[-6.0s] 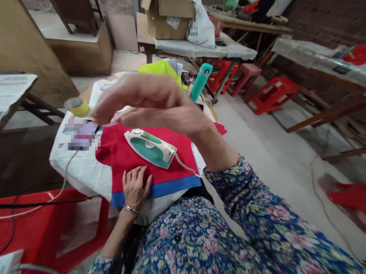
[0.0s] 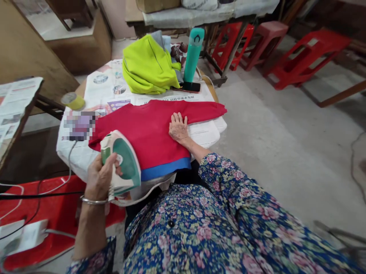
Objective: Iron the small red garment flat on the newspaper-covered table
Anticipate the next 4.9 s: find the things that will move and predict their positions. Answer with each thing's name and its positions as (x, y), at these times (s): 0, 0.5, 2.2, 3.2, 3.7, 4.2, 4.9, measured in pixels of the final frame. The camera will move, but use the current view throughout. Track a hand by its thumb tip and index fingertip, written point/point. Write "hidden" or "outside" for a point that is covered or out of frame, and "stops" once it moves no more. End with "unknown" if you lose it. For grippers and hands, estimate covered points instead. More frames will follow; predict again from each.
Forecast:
white and teal iron: (120, 164) hidden (131, 131) (142, 131) (136, 121) (141, 124) (149, 129)
right hand: (170, 124)/(169, 116) (173, 118)/(169, 117) (171, 116)/(167, 118) (167, 126)/(168, 116) (167, 127)/(168, 117) (171, 127)/(170, 117) (171, 124)/(168, 119)

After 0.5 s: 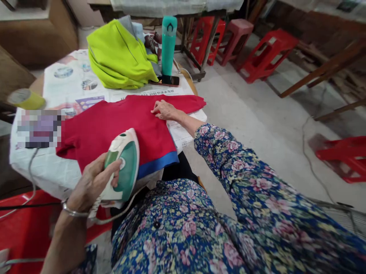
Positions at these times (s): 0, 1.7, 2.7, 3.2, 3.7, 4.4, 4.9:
white and teal iron: hidden (108, 132) (121, 131) (113, 121) (119, 124) (128, 128) (131, 128)
right hand: (155, 116)/(151, 115) (153, 114)/(150, 116) (150, 124)/(150, 114) (150, 125)/(150, 115) (153, 125)/(152, 114) (153, 122)/(150, 117) (115, 123)/(120, 115)

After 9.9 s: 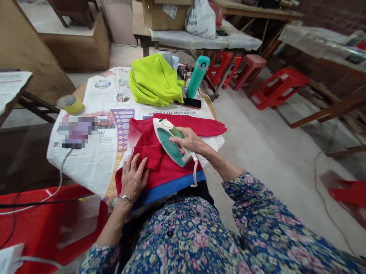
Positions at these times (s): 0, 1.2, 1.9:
white and teal iron: (173, 142) (149, 129) (161, 128)
left hand: (144, 169)/(147, 158) (148, 175)/(152, 168) (149, 177)/(151, 171)
right hand: (166, 139)/(173, 138) (139, 126)/(145, 125) (151, 122)/(156, 121)

